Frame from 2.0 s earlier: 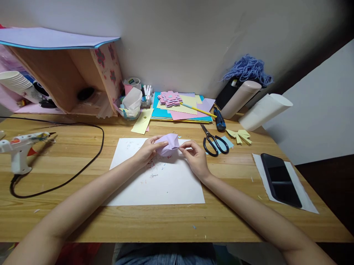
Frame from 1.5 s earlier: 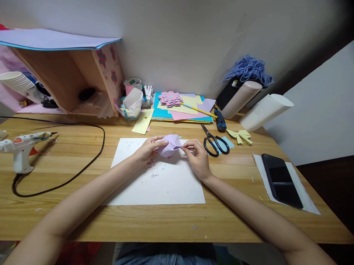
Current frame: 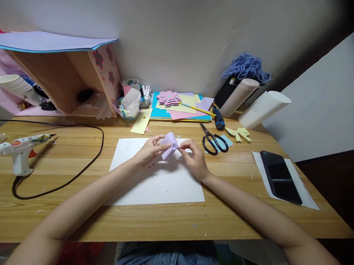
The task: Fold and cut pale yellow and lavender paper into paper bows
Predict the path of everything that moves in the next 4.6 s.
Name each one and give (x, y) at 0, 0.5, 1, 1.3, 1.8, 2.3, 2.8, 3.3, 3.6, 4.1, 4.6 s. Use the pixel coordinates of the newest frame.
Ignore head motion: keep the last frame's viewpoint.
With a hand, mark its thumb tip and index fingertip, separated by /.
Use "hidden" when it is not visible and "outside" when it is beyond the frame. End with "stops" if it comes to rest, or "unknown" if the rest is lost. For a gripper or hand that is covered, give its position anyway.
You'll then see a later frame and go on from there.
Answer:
folded lavender paper: (169, 146) (171, 147) (172, 142) (174, 142) (178, 143) (176, 143) (177, 142) (175, 143) (175, 145) (175, 153) (174, 154)
left hand: (172, 145)/(170, 138) (172, 145)/(163, 132) (175, 150)/(177, 131) (174, 150)/(178, 133) (173, 152)/(179, 140) (174, 153)/(176, 150) (173, 152)/(176, 151) (173, 153)/(173, 153) (175, 157)/(174, 157) (174, 150)/(180, 138) (176, 151)/(178, 146)

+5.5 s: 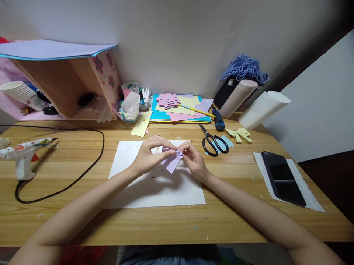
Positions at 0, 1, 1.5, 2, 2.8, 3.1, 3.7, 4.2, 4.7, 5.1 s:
folded lavender paper: (173, 160) (172, 151) (174, 148) (173, 149) (172, 151) (174, 150) (172, 151) (174, 156) (170, 159) (169, 155)
left hand: (176, 153)/(179, 151) (174, 156)/(172, 142) (171, 152)/(170, 151) (171, 153)/(172, 150) (172, 154)/(173, 149) (172, 156)/(175, 152) (172, 154)/(175, 152) (171, 155)/(169, 155) (175, 157)/(170, 148) (171, 150)/(166, 143)
right hand: (181, 154)/(181, 154) (184, 152)/(184, 153) (183, 153)/(184, 153) (183, 152)/(183, 150) (181, 153)/(180, 153) (180, 156)/(178, 154) (179, 155)/(177, 154) (179, 155)/(178, 152) (177, 154)/(176, 155) (173, 156)/(175, 155)

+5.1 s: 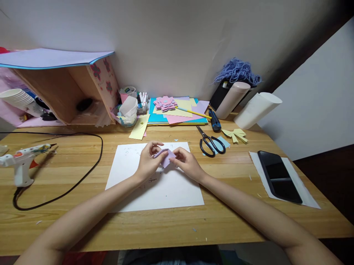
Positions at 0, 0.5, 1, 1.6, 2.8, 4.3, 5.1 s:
folded lavender paper: (167, 158) (167, 156) (171, 157) (170, 156) (174, 158) (170, 165) (171, 166)
left hand: (168, 153)/(164, 146) (165, 148)/(166, 153) (170, 154)/(167, 159) (169, 153)/(168, 162) (173, 157)/(172, 158) (169, 156)/(170, 163) (171, 156)/(170, 162)
right hand: (171, 158)/(172, 158) (174, 153)/(175, 158) (174, 154)/(175, 157) (172, 155)/(175, 163) (178, 150)/(177, 155) (173, 160)/(171, 159) (174, 154)/(176, 156)

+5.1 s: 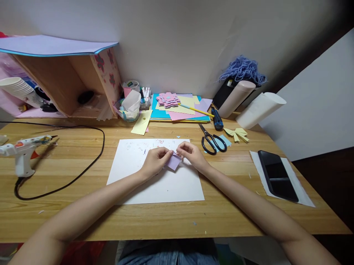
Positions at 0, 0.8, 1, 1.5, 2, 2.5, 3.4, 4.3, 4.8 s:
folded lavender paper: (174, 161) (174, 165) (175, 165) (173, 164) (177, 162) (174, 149) (174, 147) (170, 143) (172, 140)
left hand: (173, 151)/(172, 158) (174, 156)/(175, 161) (175, 157)/(174, 162) (175, 155)/(173, 162) (174, 158)/(170, 163) (173, 147)/(174, 154) (174, 150)/(174, 149) (173, 146)/(172, 147) (173, 145)/(170, 147)
right hand: (177, 149)/(179, 152) (177, 161)/(177, 159) (176, 162)/(178, 160) (177, 163)/(178, 157) (178, 152)/(177, 148) (176, 157)/(177, 150) (178, 154)/(174, 153) (173, 147)/(174, 148) (173, 145)/(175, 144)

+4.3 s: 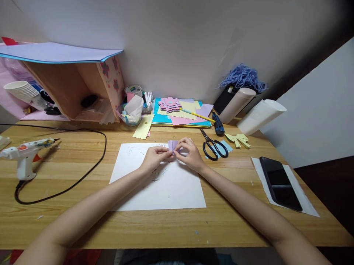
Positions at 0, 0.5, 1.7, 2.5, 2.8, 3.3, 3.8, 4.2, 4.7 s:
folded lavender paper: (173, 148) (174, 145) (173, 147) (173, 149) (175, 151) (173, 153) (174, 158) (174, 161) (172, 161)
left hand: (175, 152)/(174, 152) (175, 150)/(172, 152) (175, 153)/(172, 157) (176, 154)/(168, 157) (176, 157)/(172, 158) (173, 151)/(172, 155) (175, 153)/(175, 154) (174, 154)/(174, 157) (173, 153)/(174, 157)
right hand: (176, 152)/(176, 153) (175, 150)/(177, 149) (174, 154)/(179, 144) (179, 148)/(179, 144) (175, 155)/(174, 151) (182, 153)/(174, 154) (177, 152)/(172, 150) (177, 153)/(174, 154) (177, 157)/(171, 156)

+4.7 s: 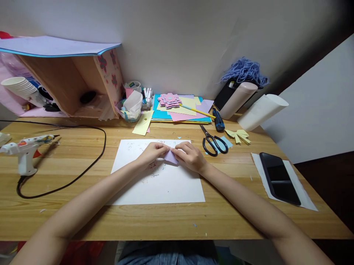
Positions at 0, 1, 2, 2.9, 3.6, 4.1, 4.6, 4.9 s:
folded lavender paper: (171, 157) (172, 157) (171, 156) (173, 144) stops
left hand: (172, 149)/(173, 152) (171, 149)/(171, 153) (170, 148)/(169, 151) (170, 144)/(168, 145) (172, 149)/(170, 148) (173, 149)/(173, 150) (175, 150)/(174, 152) (173, 150)/(170, 147)
right hand: (176, 153)/(170, 152) (173, 153)/(174, 152) (175, 152)/(176, 152) (172, 158)/(173, 151) (176, 150)/(174, 150) (174, 153)/(173, 153) (174, 150)/(175, 152) (174, 149)/(178, 144)

